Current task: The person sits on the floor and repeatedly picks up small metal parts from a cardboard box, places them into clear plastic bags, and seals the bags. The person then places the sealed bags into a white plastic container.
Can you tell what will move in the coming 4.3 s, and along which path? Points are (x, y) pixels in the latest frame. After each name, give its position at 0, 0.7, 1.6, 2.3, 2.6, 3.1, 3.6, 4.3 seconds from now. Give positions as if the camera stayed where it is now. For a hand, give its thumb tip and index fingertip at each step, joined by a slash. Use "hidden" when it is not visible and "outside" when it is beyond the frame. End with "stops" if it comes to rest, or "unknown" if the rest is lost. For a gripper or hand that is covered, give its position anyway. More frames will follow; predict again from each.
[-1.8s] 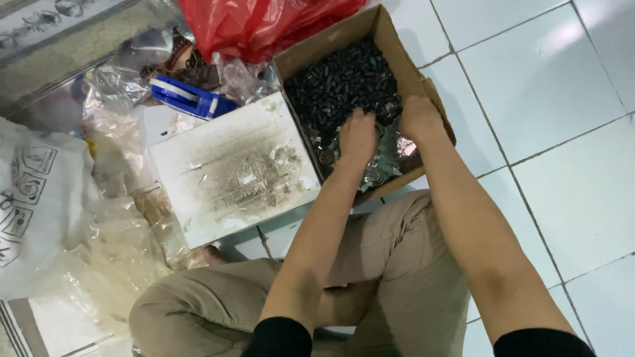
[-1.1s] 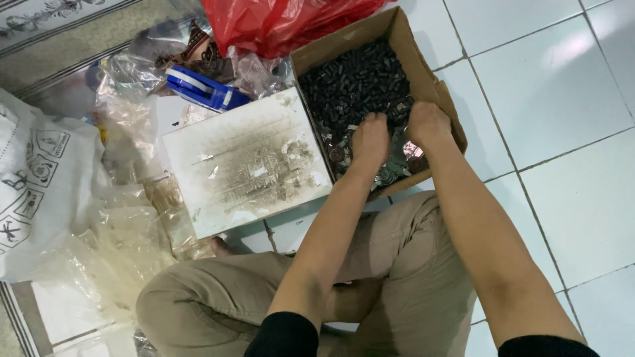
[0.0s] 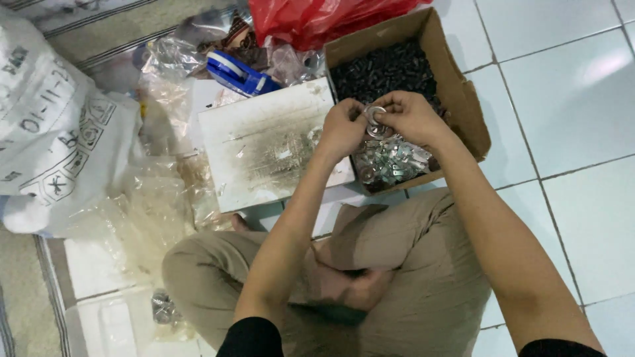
bunch of silver metal discs: (377, 121) (266, 149) stops
bunch of bronze-toned metal discs: hidden hidden hidden (428, 116) (392, 112) (374, 112) (390, 118) (302, 120)
left hand: (370, 115)/(371, 113) (329, 141)/(334, 126) (426, 147)/(425, 150) (426, 119)/(430, 113) (384, 108)/(397, 107) (371, 114)/(378, 103) (387, 124)/(391, 113) (305, 123)/(300, 107)
right hand: (374, 116)/(375, 106) (359, 122)/(359, 115) (454, 142)/(453, 131) (437, 118)/(437, 115) (409, 144)/(405, 137) (384, 165)/(383, 162) (400, 131)/(401, 131) (314, 123)/(313, 120)

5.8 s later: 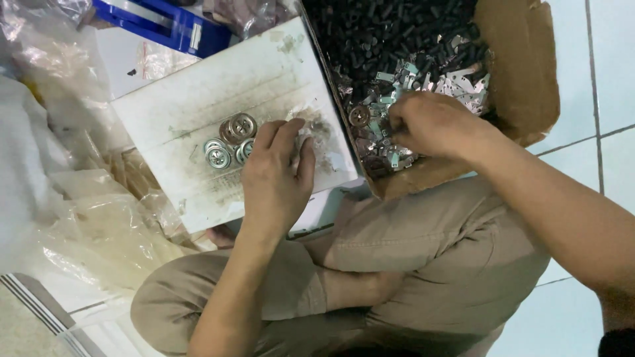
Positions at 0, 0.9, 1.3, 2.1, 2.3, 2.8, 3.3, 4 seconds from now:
round metal disc: hidden (425, 80) (284, 163) hidden hidden hidden (252, 191) (252, 191)
left hand: (305, 141)/(301, 122) (257, 137)/(240, 108) (259, 131)/(223, 110) (236, 140)/(206, 113) (228, 143)/(198, 112) (316, 156)/(289, 122) (326, 146)/(316, 123) (208, 147)/(168, 129)
right hand: (398, 142)/(398, 130) (429, 69)/(423, 67) (288, 139)/(277, 126) (274, 207)/(257, 158) (271, 205)/(247, 163) (397, 136)/(393, 107) (421, 149)/(408, 130) (372, 124)/(355, 99)

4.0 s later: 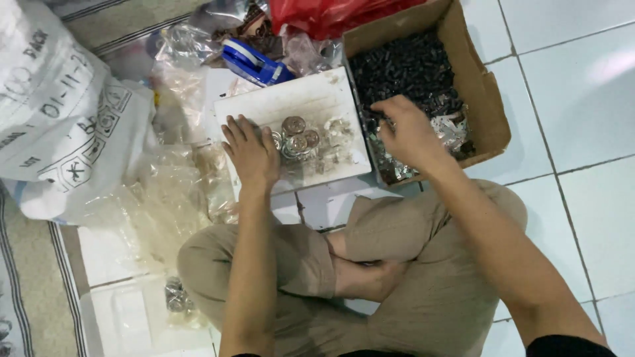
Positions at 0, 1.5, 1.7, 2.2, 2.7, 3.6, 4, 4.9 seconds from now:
small clear plastic bag: hidden hidden hidden hidden hidden (136, 224) (65, 198) (281, 145)
left hand: (268, 130)/(242, 118) (303, 154)/(277, 115) (304, 152)/(287, 114) (275, 134)/(270, 115) (167, 168)/(154, 160) (146, 234)/(128, 237) (88, 217)/(93, 215) (286, 173)/(285, 169)
right hand: (383, 123)/(372, 107) (299, 188)/(297, 135) (301, 189)/(306, 129) (290, 188)/(303, 124) (289, 176)/(299, 119) (285, 176)/(295, 123) (295, 164)/(307, 115) (304, 153)/(310, 132)

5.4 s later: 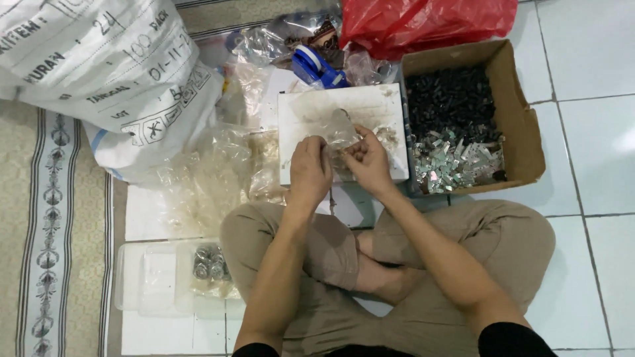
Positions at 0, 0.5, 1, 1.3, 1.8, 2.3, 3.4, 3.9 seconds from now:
small clear plastic bag: (335, 134) (339, 135) (333, 128) (326, 133) (327, 127) (352, 141) (346, 111) (351, 129)
left hand: (324, 150)/(326, 149) (327, 144)/(329, 145) (310, 129)/(319, 129) (287, 114)/(298, 116) (291, 122)/(292, 108) (343, 141)/(339, 137) (342, 156)/(342, 153) (336, 150)/(336, 138)
right hand: (346, 156)/(355, 127) (344, 150)/(354, 122) (355, 154)/(380, 87) (360, 163)/(352, 131) (356, 150)/(357, 121) (357, 149)/(368, 105) (362, 142)/(360, 135) (374, 133)/(374, 127)

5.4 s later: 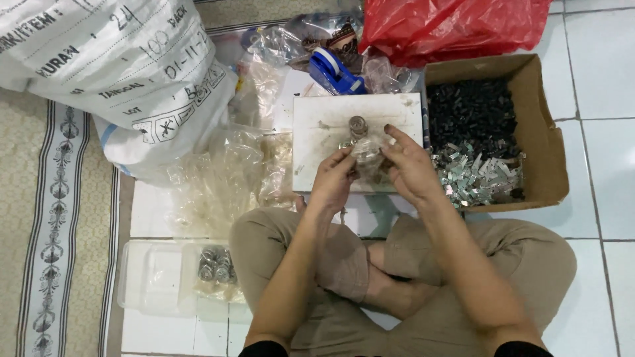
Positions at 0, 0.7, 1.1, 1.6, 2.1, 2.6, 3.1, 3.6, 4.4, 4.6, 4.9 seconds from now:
bunch of bronze-toned metal discs: (357, 125) (357, 125) (357, 125) (357, 125) (357, 125) (357, 125) (357, 125) (357, 125) (356, 140) stops
round metal disc: hidden hidden (362, 163) (365, 158) (380, 160) (371, 159) (349, 146) (329, 142) (294, 136) stops
small clear plastic bag: (368, 156) (358, 137) (317, 117) (322, 132) (321, 136) (322, 136) (319, 131) (314, 144) (302, 137) stops
left hand: (360, 152)/(363, 148) (336, 156)/(326, 138) (324, 142)/(326, 142) (330, 157)/(325, 153) (332, 159)/(328, 156) (332, 157)/(327, 151) (337, 160)/(337, 144) (336, 154)/(337, 131) (327, 149)/(328, 143) (327, 147)/(328, 142) (336, 148)/(330, 147)
right hand: (377, 145)/(381, 123) (386, 157)/(404, 115) (363, 146)/(378, 108) (357, 164)/(359, 144) (367, 167)/(376, 148) (365, 168)/(376, 156) (348, 148)/(356, 143) (340, 144)/(345, 139) (346, 171)/(351, 130) (358, 155)/(354, 138) (363, 151)/(361, 142)

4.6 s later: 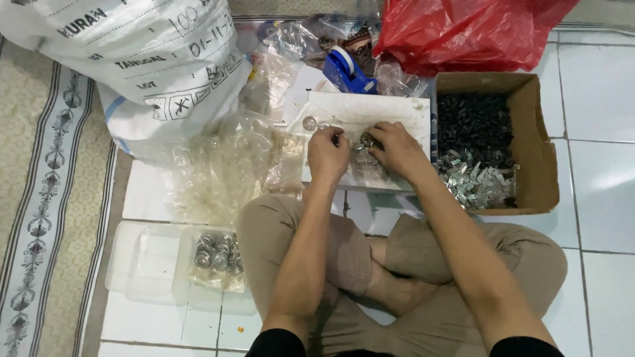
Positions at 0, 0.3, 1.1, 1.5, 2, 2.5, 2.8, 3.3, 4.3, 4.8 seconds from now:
small clear plastic bag: (317, 125) (317, 125) (316, 119) (319, 123) (319, 122) (321, 124) (338, 125) (336, 127) (323, 124) (324, 123)
left hand: (342, 139)/(342, 134) (351, 140)/(345, 139) (343, 126)/(343, 127) (350, 138)/(348, 136) (349, 135)/(348, 133) (352, 133)/(352, 133) (333, 123)/(332, 122) (336, 125)/(335, 124) (351, 129)/(353, 128) (351, 142)/(352, 141)
right hand: (370, 150)/(367, 133) (375, 146)/(373, 138) (376, 153)/(384, 126) (378, 151)/(380, 142) (391, 139)/(393, 122) (360, 133)/(371, 112) (369, 123)/(373, 107) (356, 150)/(357, 144) (354, 134)/(369, 122) (363, 150)/(370, 121)

